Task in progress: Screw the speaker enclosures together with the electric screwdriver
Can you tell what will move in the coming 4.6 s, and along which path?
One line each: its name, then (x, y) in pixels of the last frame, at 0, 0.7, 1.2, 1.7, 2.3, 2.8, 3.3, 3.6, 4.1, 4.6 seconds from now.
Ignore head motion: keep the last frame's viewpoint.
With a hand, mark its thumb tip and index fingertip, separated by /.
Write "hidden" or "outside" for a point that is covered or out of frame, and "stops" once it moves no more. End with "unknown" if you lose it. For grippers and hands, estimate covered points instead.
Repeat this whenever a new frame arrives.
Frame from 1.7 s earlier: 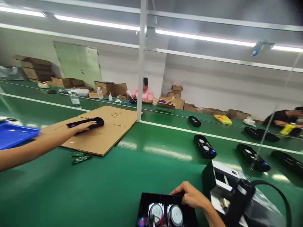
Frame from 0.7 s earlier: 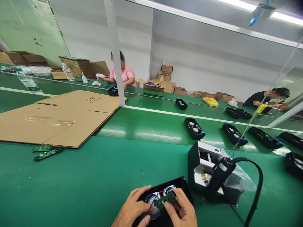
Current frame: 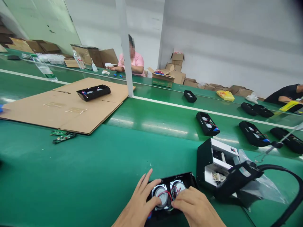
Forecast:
black speaker enclosure: (169, 197) (170, 198) (168, 184) (168, 185) (167, 184) stops
left hand: (162, 220)/(159, 204) (162, 219)/(162, 212) (162, 194)/(153, 182) (165, 199)/(154, 184) (165, 198)/(155, 182) (164, 199)/(155, 185) (165, 197)/(155, 184) (163, 198)/(158, 181) (163, 197)/(156, 183) (166, 197)/(154, 184)
right hand: (175, 202)/(168, 206) (178, 216)/(166, 219) (166, 196)/(163, 179) (166, 197)/(167, 187) (165, 196)/(167, 189) (165, 197)/(169, 186) (166, 194)/(170, 187) (164, 197)/(169, 183) (163, 197)/(170, 181) (164, 195)/(170, 183)

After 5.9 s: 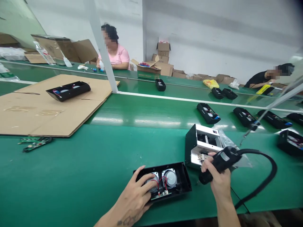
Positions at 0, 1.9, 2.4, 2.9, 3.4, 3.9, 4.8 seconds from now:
black speaker enclosure: (162, 183) (161, 182) (163, 182) (162, 178) (162, 170) (157, 171) (157, 168)
black electric screwdriver: (220, 164) hidden (176, 215) (192, 198) (222, 163) (211, 156) (211, 156)
left hand: (156, 202)/(148, 199) (155, 197)/(150, 200) (154, 195)/(154, 197) (154, 199)/(151, 196) (152, 188)/(153, 170) (152, 189)/(151, 174) (151, 181)/(146, 172)

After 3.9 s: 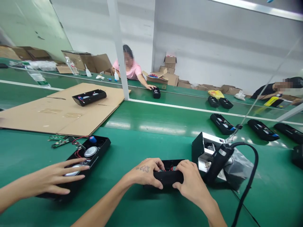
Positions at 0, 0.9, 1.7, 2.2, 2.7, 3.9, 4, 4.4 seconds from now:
black speaker enclosure: (167, 175) (167, 172) (170, 185) (172, 183) (177, 181) (170, 183) stops
black electric screwdriver: (218, 163) (218, 163) (218, 163) (218, 161) (271, 184) (238, 195) (236, 194) hidden
left hand: (162, 191)/(161, 177) (161, 183)/(157, 174) (167, 206)/(168, 196) (173, 198)/(168, 201) (176, 196)/(172, 199) (179, 197)/(168, 197) stops
right hand: (178, 184)/(177, 177) (169, 178)/(168, 168) (176, 200)/(168, 188) (210, 162)/(214, 161) (239, 166)/(247, 168) (207, 184)/(210, 179) (206, 183)/(209, 178) unknown

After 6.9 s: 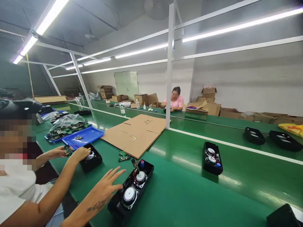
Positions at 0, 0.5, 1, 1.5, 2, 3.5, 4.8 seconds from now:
black speaker enclosure: (133, 189) (162, 219) outside outside outside outside outside
small green circuit board: (134, 164) (134, 164) (134, 164) outside hidden hidden outside

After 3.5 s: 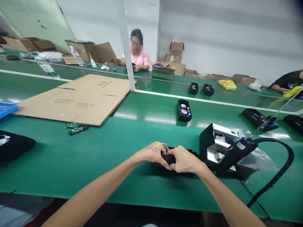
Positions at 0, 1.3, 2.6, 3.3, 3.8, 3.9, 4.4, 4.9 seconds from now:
black speaker enclosure: (174, 161) (174, 170) (177, 169) stops
black electric screwdriver: (235, 154) (235, 154) (249, 164) (254, 184) (241, 187) (239, 190) (297, 176) (249, 157)
left hand: (171, 170)/(160, 162) (165, 184)/(164, 180) (170, 183)/(166, 179) (170, 183)/(168, 180) (172, 185)/(167, 181) (172, 186)/(167, 180) (169, 181)/(167, 179) (169, 182)/(166, 179)
right hand: (172, 168)/(172, 164) (204, 174)/(202, 168) (225, 158)/(232, 152) (219, 170)/(226, 168) (205, 172)/(212, 174) (204, 173)/(211, 176) (253, 157)/(269, 160) (227, 149)/(235, 153)

